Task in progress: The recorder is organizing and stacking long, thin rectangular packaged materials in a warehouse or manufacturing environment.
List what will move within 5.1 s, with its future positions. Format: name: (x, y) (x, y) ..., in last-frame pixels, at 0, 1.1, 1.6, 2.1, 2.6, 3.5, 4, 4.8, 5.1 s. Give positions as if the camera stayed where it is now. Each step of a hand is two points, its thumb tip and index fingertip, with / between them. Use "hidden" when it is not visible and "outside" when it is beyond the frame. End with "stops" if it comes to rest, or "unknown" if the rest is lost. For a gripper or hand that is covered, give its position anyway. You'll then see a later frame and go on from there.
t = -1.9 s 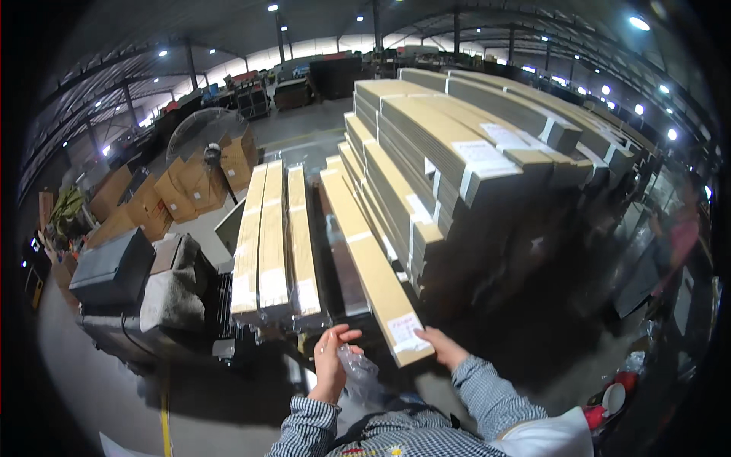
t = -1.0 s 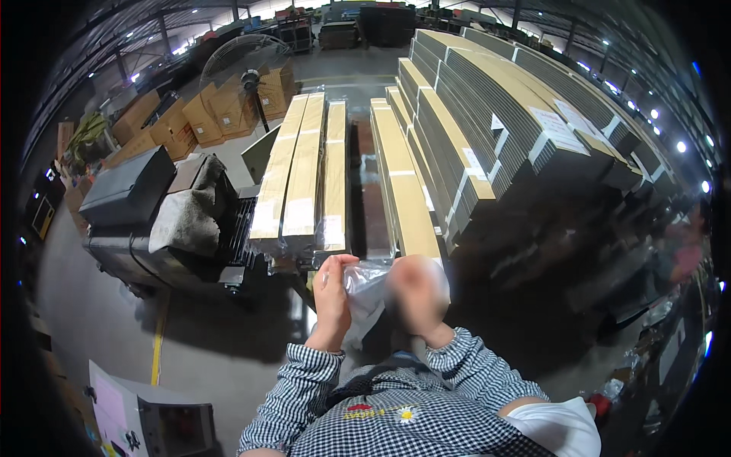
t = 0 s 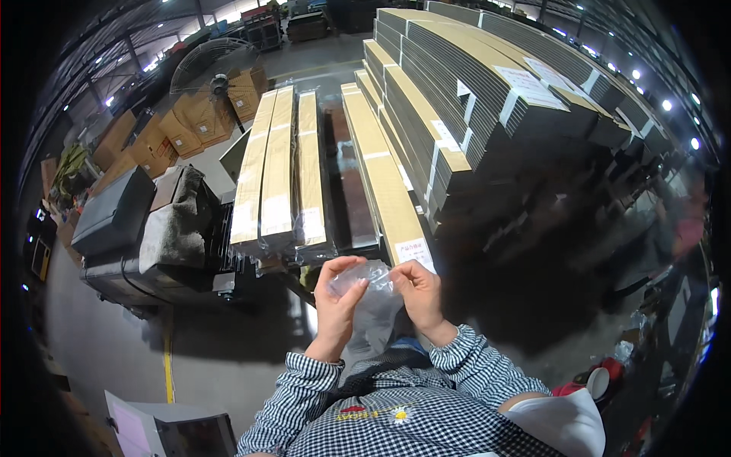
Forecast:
long tan strapped cardboard bundle: (382, 174) (382, 174) (382, 155) (382, 153) (380, 158) (379, 176) (385, 214) (376, 295) (361, 290)
clear plastic sleeves: (370, 299) (398, 319) (393, 305) (402, 306) (391, 306) (359, 299) (345, 302) (306, 324) (308, 329)
left hand: (361, 270)/(359, 266) (392, 305)/(394, 304) (389, 279)/(388, 276) (394, 301)/(393, 298) (389, 296)/(389, 293) (384, 277)/(385, 287) (376, 289)/(369, 275) (372, 335)/(381, 295) (365, 312)/(362, 302)
right hand: (390, 275)/(391, 276) (446, 291)/(446, 290) (435, 264)/(434, 261) (433, 267)/(434, 262) (436, 277)/(435, 272) (423, 265)/(423, 275) (409, 268)/(409, 270) (385, 300)/(395, 274) (385, 301)/(397, 274)

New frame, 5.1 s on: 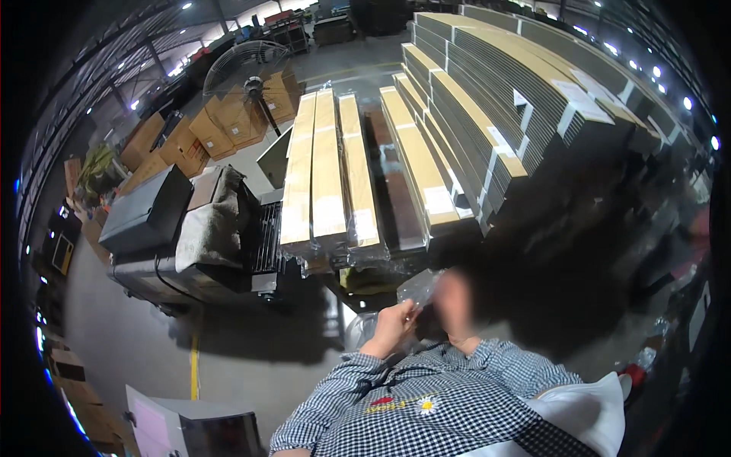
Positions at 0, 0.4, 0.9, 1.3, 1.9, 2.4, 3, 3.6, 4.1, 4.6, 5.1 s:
long tan strapped cardboard bundle: (420, 290) (408, 267) (380, 162) (361, 155) stops
long tan strapped cardboard bundle: (412, 144) (412, 144) (412, 144) (412, 144) (412, 137) (434, 189) (434, 189) (434, 189) (434, 189) (437, 183) (429, 176)
clear plastic sleeves: (363, 329) (345, 332) (376, 336) (373, 287) (376, 286) (392, 320) (427, 355) (487, 337) (467, 338) (450, 328) (448, 292)
left hand: (421, 313)/(418, 303) (293, 277)/(301, 222) (382, 329)/(392, 324) (373, 275)/(376, 266) (358, 264)/(358, 247) (378, 290)/(368, 269) (375, 320)/(383, 333) (500, 334)/(497, 311) (442, 323)/(446, 328) (450, 313)/(452, 309) (431, 276)/(433, 272)
right hand: (442, 302)/(453, 276) (407, 348)/(404, 323) (378, 154)/(382, 155) (380, 149)/(374, 152) (427, 216)/(433, 193) (395, 312)/(399, 306) (474, 302)/(471, 313) (507, 287)/(510, 297) (502, 310)/(502, 316) (491, 297)/(489, 299) (478, 264)/(477, 262)

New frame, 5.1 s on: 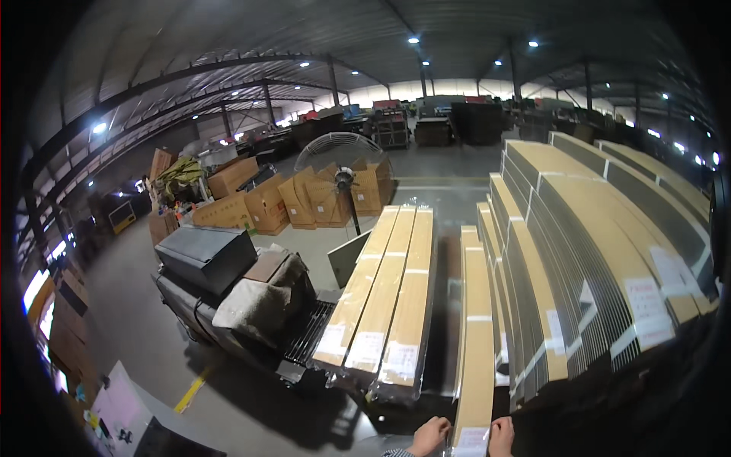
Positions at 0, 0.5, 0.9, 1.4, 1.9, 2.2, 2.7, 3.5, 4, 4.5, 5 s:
long tan strapped cardboard bundle: (479, 326) (484, 318) (504, 390) (430, 452) outside (379, 436) (379, 322) (357, 277) (354, 284) stops
long tan strapped cardboard bundle: hidden (469, 294) (469, 294) (469, 294) (469, 294) (469, 294) (469, 294) (469, 294) (475, 299) (465, 357) (465, 357)
clear plastic sleeves: (455, 446) (430, 456) outside outside outside outside outside (330, 425) (370, 428) outside outside
left hand: (445, 427)/(448, 423) (452, 423)/(451, 429) (443, 436)/(443, 423) outside/(406, 443) outside outside (297, 456)/(299, 450) (326, 397)/(327, 393) (353, 403)/(356, 393) (382, 449)/(379, 439) outside
right hand: (495, 427)/(495, 424) (489, 419)/(484, 424) (486, 421)/(482, 425) (456, 441)/(457, 439) (446, 455)/(452, 447) outside (369, 366)/(378, 349) (394, 283)/(402, 274) (462, 383)/(476, 359) (411, 452)/(407, 445) outside

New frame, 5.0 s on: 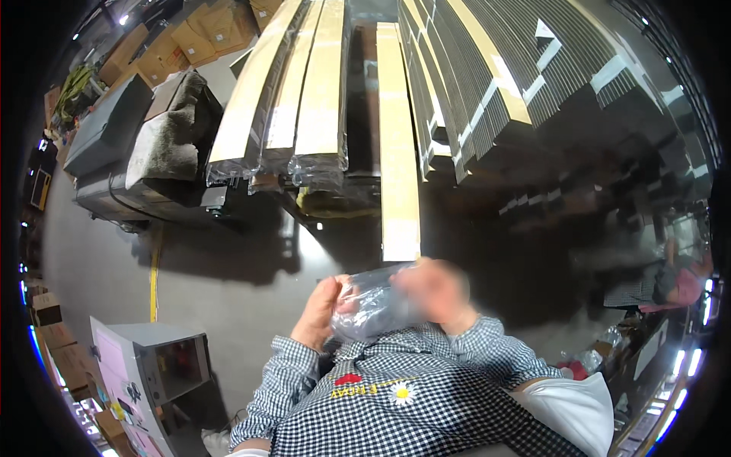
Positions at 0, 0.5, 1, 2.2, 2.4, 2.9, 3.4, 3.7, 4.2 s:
long tan strapped cardboard bundle: (396, 123) (396, 123) (403, 101) (394, 101) (390, 180) (339, 275) (356, 78) (314, 44) (291, 52)
clear plastic sleeves: (375, 303) (392, 278) (387, 256) (314, 279) (306, 277) (313, 306) (291, 305) (305, 304) (304, 247)
left hand: (347, 277)/(354, 290) (379, 267)/(381, 266) (382, 226)/(382, 224) (361, 233)/(362, 220) (352, 224)/(348, 204) (331, 269)/(325, 279) (231, 236)/(224, 194) (286, 285)/(288, 280) (288, 219)/(286, 216)
right hand: (423, 267)/(424, 279) (428, 269)/(428, 269) (428, 236)/(427, 233) (408, 199)/(405, 193) (402, 209)/(398, 200) (370, 263)/(382, 229) (344, 255)/(352, 221) (321, 47)/(328, 50) (317, 47)/(318, 52)

